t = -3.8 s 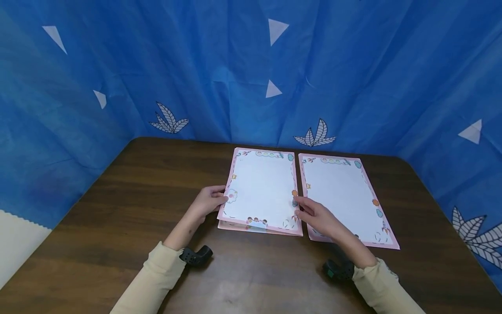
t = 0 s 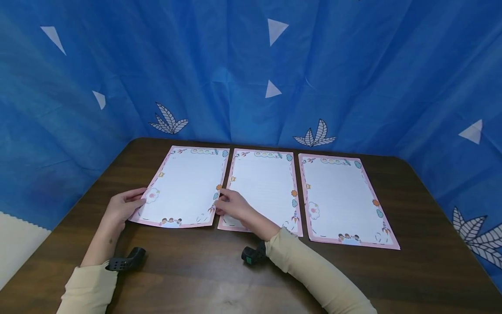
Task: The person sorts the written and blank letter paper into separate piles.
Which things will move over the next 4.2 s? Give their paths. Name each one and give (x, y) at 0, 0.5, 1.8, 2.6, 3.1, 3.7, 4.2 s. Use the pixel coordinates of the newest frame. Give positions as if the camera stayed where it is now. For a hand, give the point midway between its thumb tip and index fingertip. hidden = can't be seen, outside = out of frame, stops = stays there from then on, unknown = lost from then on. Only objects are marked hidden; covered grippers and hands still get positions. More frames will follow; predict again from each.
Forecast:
left hand: (141, 195) (142, 199) (214, 191) (225, 192) stops
right hand: (214, 197) (212, 203) (295, 199) stops

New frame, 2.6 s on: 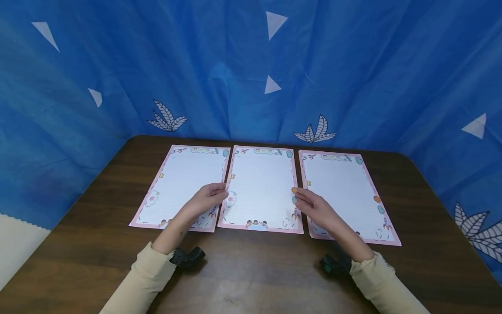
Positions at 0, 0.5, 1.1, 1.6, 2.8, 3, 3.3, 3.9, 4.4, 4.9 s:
pink-bordered letter paper: (262, 188) (262, 188) (262, 187) (263, 187) (263, 189) (262, 189) (262, 189) (258, 184) (233, 181) (199, 179)
left hand: (224, 190) (225, 189) (224, 188) (225, 190) (224, 195) (223, 196) (222, 196) (217, 191) (190, 188) (153, 185)
right hand: (297, 196) (297, 196) (297, 196) (297, 196) (301, 194) (300, 196) (299, 196) (296, 192) (270, 189) (234, 186)

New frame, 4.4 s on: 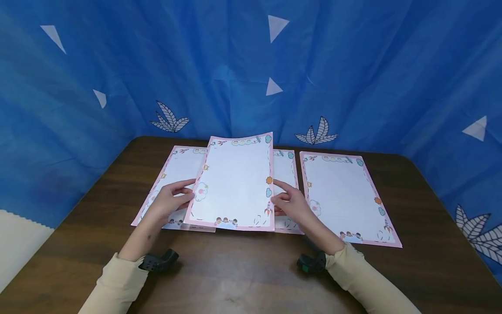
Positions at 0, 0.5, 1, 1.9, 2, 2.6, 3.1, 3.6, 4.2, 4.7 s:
pink-bordered letter paper: (235, 181) (201, 180) (186, 183) stops
left hand: (191, 188) (155, 185) (141, 188) (141, 194) (141, 195) (143, 197) (142, 197) (141, 195) (189, 183) (221, 189)
right hand: (271, 190) (235, 186) (218, 187) (218, 194) (218, 194) (219, 194) (218, 194) (220, 193) (276, 191) (299, 196)

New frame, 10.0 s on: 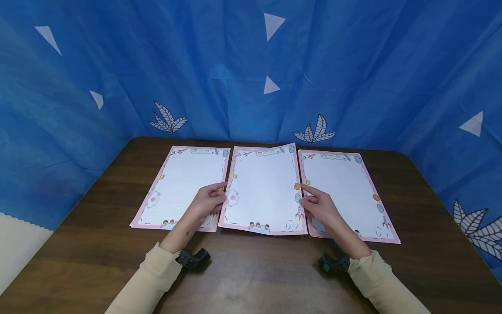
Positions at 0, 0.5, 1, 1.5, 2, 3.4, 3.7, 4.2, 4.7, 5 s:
pink-bordered letter paper: (264, 189) (263, 187) (262, 183) (253, 179) (228, 176) (184, 186) (182, 187) (185, 188) stops
left hand: (225, 191) (224, 190) (220, 188) (209, 183) (182, 184) (138, 191) (137, 192) (139, 193) stops
right hand: (301, 193) (300, 191) (300, 187) (292, 183) (264, 181) (220, 186) (217, 191) (217, 197) stops

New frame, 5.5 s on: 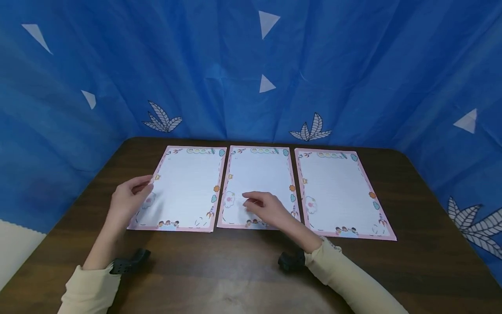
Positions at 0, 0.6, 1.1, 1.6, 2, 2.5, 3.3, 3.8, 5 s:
left hand: (149, 182) (217, 189) (226, 195) (223, 191) (223, 191) (221, 190) (217, 197) (213, 195) (220, 188)
right hand: (242, 202) (294, 197) (293, 198) unknown

